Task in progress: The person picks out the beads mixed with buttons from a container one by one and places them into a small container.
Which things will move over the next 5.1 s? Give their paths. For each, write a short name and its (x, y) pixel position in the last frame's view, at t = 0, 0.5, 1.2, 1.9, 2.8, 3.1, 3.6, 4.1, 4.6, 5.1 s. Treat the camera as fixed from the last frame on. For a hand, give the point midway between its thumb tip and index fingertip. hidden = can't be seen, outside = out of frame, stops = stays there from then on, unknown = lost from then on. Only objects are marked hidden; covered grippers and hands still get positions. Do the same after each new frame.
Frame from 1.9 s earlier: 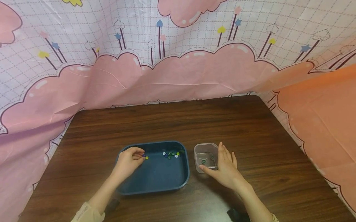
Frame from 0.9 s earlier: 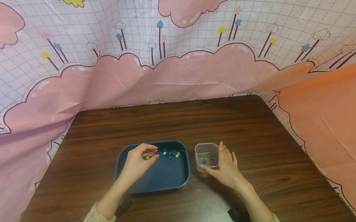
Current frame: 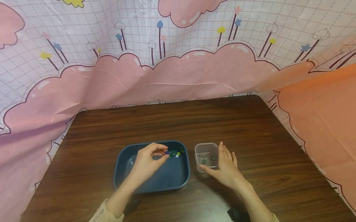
blue glass bead: (168, 152) (175, 152) (184, 152) (194, 153) (203, 152) (206, 152) (211, 152) (214, 149) (212, 147) (213, 151)
left hand: (171, 152) (178, 152) (186, 151) (196, 152) (205, 151) (209, 151) (214, 149) (215, 147) (214, 145) (213, 145)

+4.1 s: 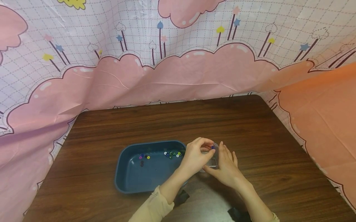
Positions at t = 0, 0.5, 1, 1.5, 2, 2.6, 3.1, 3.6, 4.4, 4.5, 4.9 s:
blue glass bead: (214, 147) (212, 146) (212, 150) (213, 154) (214, 158) stops
left hand: (216, 146) (214, 144) (214, 144) (214, 145) (212, 146) (205, 147) (202, 147) (196, 147) (181, 150) (180, 150) (175, 153)

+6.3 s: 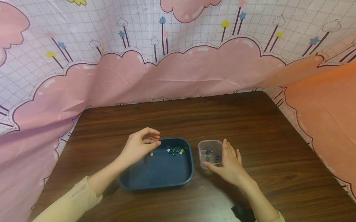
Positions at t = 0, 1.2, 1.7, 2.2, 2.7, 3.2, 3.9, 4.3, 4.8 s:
green glass bead: (174, 154) (174, 154) (174, 154) (174, 153) (175, 154) (177, 154) (185, 147) (188, 144) (193, 144)
left hand: (163, 139) (180, 148) (178, 152) (180, 154) (179, 156) (180, 154) (186, 146) (192, 144) (197, 143)

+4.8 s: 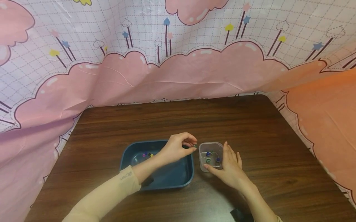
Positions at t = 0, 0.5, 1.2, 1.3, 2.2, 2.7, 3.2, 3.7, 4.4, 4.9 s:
green glass bead: (195, 146) (202, 146) (212, 147) (213, 148) (208, 153) stops
left hand: (198, 145) (205, 145) (214, 146) (215, 147) (214, 145) (208, 140) (205, 140) (199, 139) (186, 136) (181, 138)

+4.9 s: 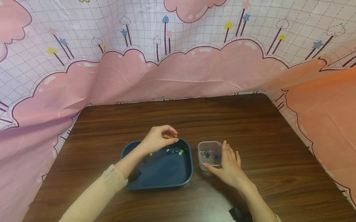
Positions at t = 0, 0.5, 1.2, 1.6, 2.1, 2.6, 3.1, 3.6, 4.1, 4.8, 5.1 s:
blue glass bead: (169, 153) (169, 153) (169, 153) (169, 153) (169, 153) (169, 153) (169, 153) (171, 155) (172, 154) (179, 148) (185, 144)
left hand: (180, 137) (176, 140) (173, 145) (173, 147) (174, 152) (174, 154) (175, 154) (175, 155) (175, 155) (182, 147) (187, 144)

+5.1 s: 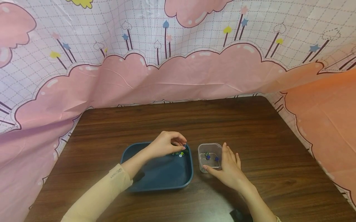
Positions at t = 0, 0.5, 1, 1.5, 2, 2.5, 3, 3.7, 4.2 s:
blue glass bead: (185, 146) (194, 144) (199, 144) (206, 145) (209, 145) (211, 145) (215, 157) stops
left hand: (187, 146) (197, 144) (202, 144) (207, 144) (211, 144) (213, 144) (213, 144) (207, 141) (203, 141)

